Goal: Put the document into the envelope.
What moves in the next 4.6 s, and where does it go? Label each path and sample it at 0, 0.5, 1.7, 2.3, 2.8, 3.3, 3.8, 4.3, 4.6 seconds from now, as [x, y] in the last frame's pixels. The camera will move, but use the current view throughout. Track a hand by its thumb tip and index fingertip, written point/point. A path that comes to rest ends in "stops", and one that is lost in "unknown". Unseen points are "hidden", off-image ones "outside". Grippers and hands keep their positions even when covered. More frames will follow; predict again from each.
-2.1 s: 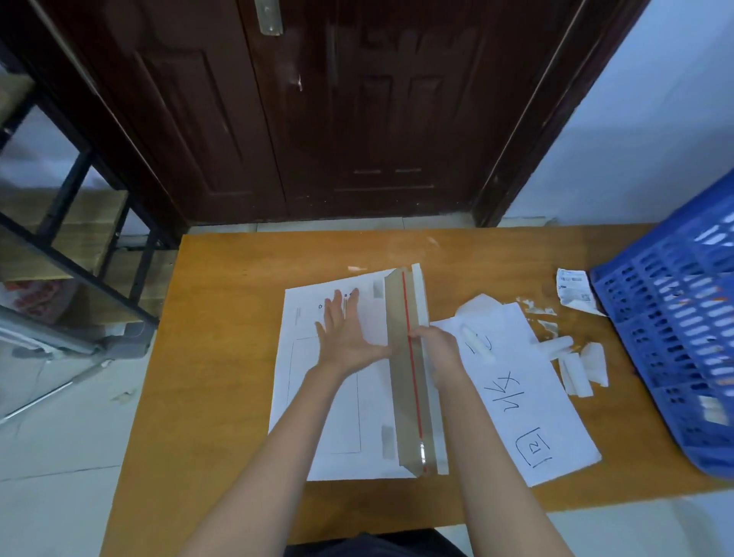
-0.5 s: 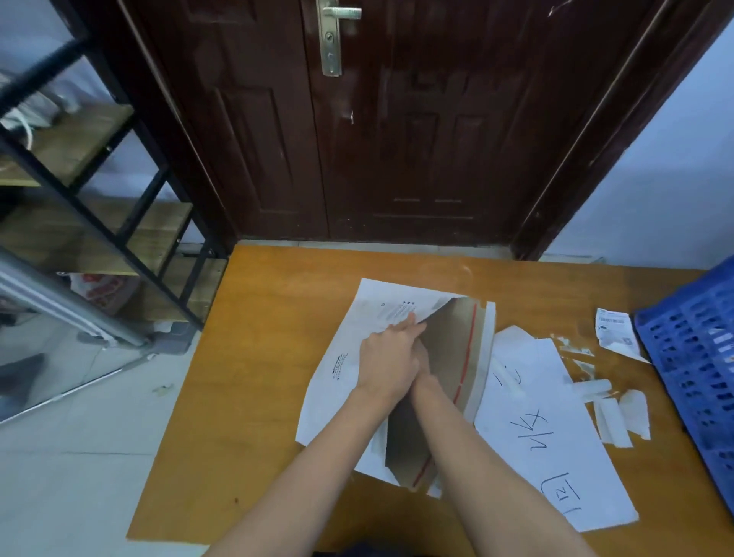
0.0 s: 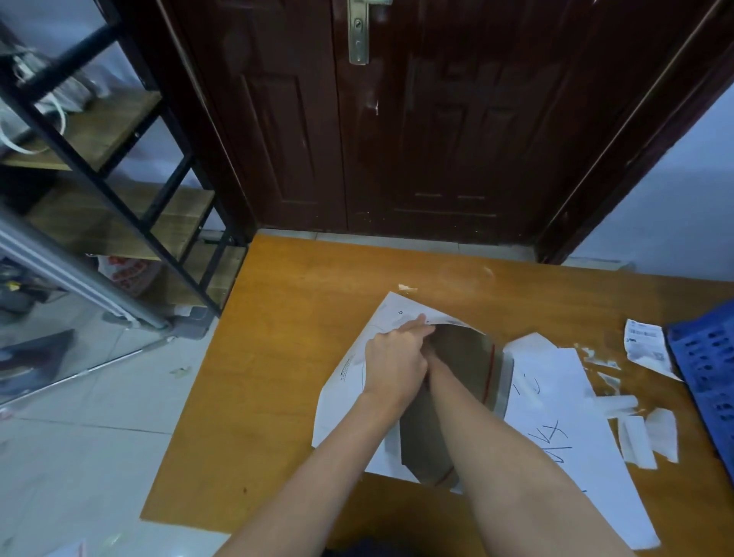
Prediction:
white cardboard envelope: [404, 388] [401, 390] [384, 377] [378, 370] [376, 359] [390, 362] [404, 377] [436, 399] [473, 408]
left hand: [408, 340]/[434, 318] [384, 336]/[412, 310] [388, 336]/[408, 312] [383, 336]/[405, 310] [385, 326]/[400, 302] [383, 329]/[402, 331] [407, 346]/[427, 329] [454, 374]/[473, 358] [492, 395]/[511, 375]

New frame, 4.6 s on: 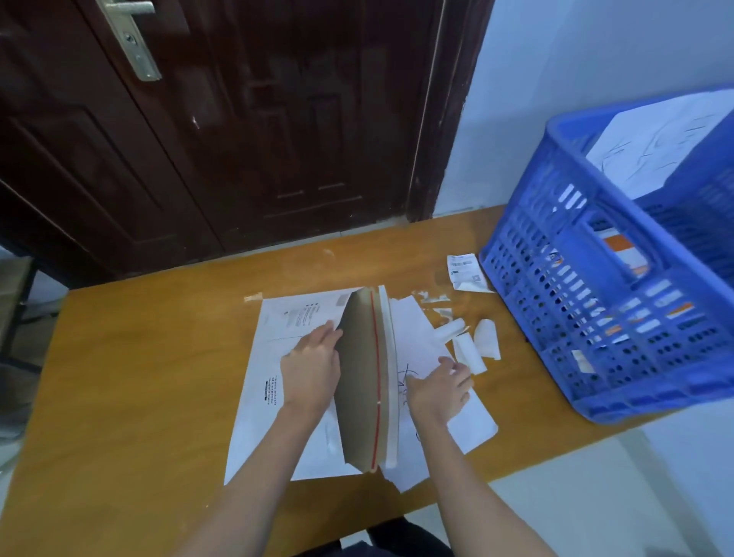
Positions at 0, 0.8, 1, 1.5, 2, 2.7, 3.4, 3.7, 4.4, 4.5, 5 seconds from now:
white cardboard envelope: [314, 385] [332, 387] [332, 384] [328, 374] [293, 359] [266, 372] [265, 371] [272, 377] [275, 370] [275, 370] [287, 370]
handwritten document sheet: [424, 390] [415, 396] [418, 386] [424, 349] [431, 321] [378, 330] [376, 332] [355, 320] [331, 324] [332, 324] [333, 332]
left hand: [330, 366]/[340, 342] [350, 370]/[356, 346] [347, 357]/[352, 335] [327, 339]/[329, 314] [281, 325]/[285, 302] [264, 330]/[266, 304] [267, 326]/[269, 302] [276, 331]/[281, 306] [264, 321]/[266, 288] [264, 319]/[265, 287] [276, 320]/[279, 288]
right hand: [411, 376]/[441, 360] [439, 380]/[443, 369] [437, 358]/[431, 343] [470, 329]/[455, 318] [497, 308]/[486, 308] [437, 308]/[436, 319] [431, 304]/[431, 316] [405, 294]/[400, 305] [371, 323]/[370, 323] [374, 322]/[373, 323] [351, 333]/[345, 324]

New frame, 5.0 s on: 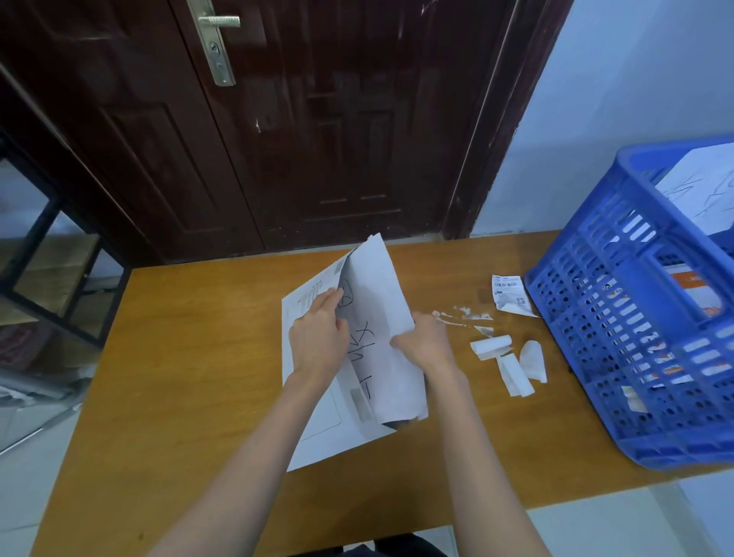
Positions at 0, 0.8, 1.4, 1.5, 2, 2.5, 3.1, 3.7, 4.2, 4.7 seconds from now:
white cardboard envelope: [335, 365] [354, 359] [362, 361] [365, 359] [362, 376] [356, 392] [353, 386] [349, 392] [334, 399] [335, 399]
left hand: [330, 316]/[335, 286] [339, 314]/[344, 286] [341, 317]/[347, 285] [343, 315]/[349, 285] [367, 315]/[364, 299] [354, 356]/[354, 328] [341, 347]/[306, 316] [290, 392]/[268, 409] [312, 366]/[293, 336] [312, 372]/[295, 344]
right hand: [399, 338]/[393, 329] [401, 351]/[400, 346] [379, 373]/[379, 365] [384, 371]/[380, 359] [412, 343]/[405, 339] [434, 373]/[455, 370] [412, 404]/[452, 419] [416, 345]/[425, 320] [378, 351]/[371, 326] [377, 358]/[366, 334]

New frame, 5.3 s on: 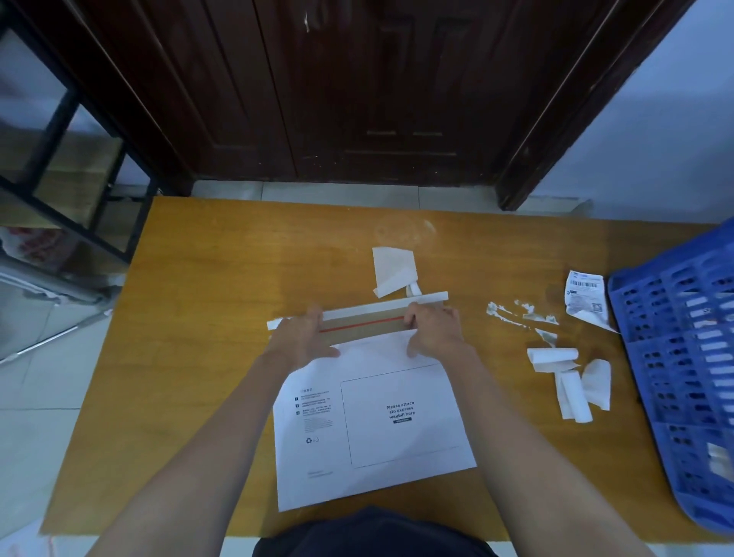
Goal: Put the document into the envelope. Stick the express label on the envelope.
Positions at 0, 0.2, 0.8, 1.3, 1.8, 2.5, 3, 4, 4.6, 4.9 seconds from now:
white cardboard envelope: [369, 400] [371, 399] [372, 398] [372, 396] [374, 396] [378, 406] [379, 408] [379, 413] [370, 410] [370, 409]
left hand: [339, 352]/[318, 330] [335, 366]/[325, 346] [339, 361]/[323, 350] [324, 355]/[303, 316] [321, 377]/[266, 342] [317, 376]/[299, 382] [288, 371]/[300, 342] [323, 363]/[325, 342] [413, 402]/[404, 351] [409, 394]/[403, 349]
right hand: [413, 349]/[406, 326] [413, 352]/[409, 332] [408, 357]/[420, 347] [426, 352]/[438, 317] [383, 328]/[374, 291] [377, 364]/[367, 345] [378, 375]/[370, 345] [422, 359]/[424, 336] [429, 363]/[445, 342] [434, 362]/[447, 339]

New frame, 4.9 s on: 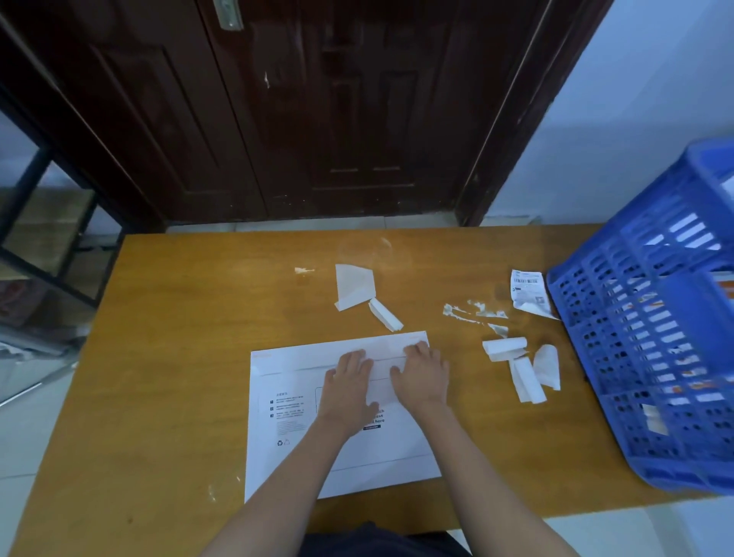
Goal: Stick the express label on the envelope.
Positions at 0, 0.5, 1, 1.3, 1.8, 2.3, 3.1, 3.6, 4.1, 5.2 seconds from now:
express label sticker: [530, 293] [530, 293] [533, 292] [503, 293] [423, 339] [346, 349] [340, 343] [338, 343] [345, 347] [356, 352]
left hand: [377, 393]/[369, 352] [424, 362]/[427, 351] [492, 321]/[492, 320] [492, 300]/[488, 302] [397, 316]/[395, 326] [340, 329]/[343, 337] [325, 335]/[339, 335] [327, 330]/[330, 337] [342, 329]/[336, 362] [339, 330]/[349, 352]
right hand: [397, 360]/[408, 339] [451, 352]/[464, 331] [519, 329]/[525, 319] [487, 319]/[486, 313] [397, 322]/[396, 319] [349, 327]/[346, 332] [347, 336]/[340, 339] [333, 343]/[329, 357] [347, 343]/[339, 369] [361, 325]/[354, 342]

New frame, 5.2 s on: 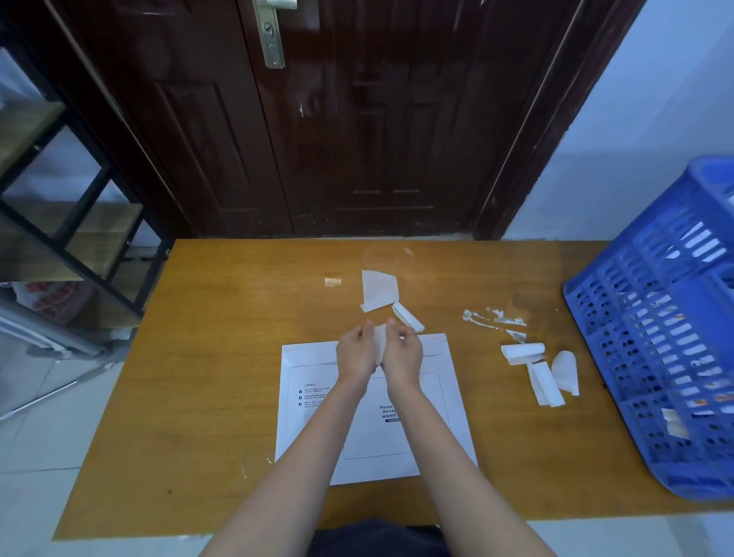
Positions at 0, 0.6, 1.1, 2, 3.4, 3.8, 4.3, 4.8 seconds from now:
express label sticker: [382, 343] [392, 348] [384, 345] [386, 356] [475, 354] [541, 388] [567, 391] [575, 389]
translucent label backing paper: hidden [358, 351] [357, 345] [349, 358] [407, 355] [492, 356] [551, 346] [552, 355]
left hand: [367, 323]/[376, 343] [335, 329]/[344, 343] [345, 321]/[361, 341] [325, 343]/[322, 368] [392, 340]/[414, 343] [466, 341]/[484, 340] [544, 340]/[544, 330] [545, 350]/[539, 343]
right hand: [387, 319]/[381, 333] [413, 324]/[404, 339] [387, 323]/[379, 342] [391, 340]/[411, 355] [471, 332]/[465, 344] [541, 360]/[528, 371] [572, 366]/[555, 375] [579, 366]/[561, 375]

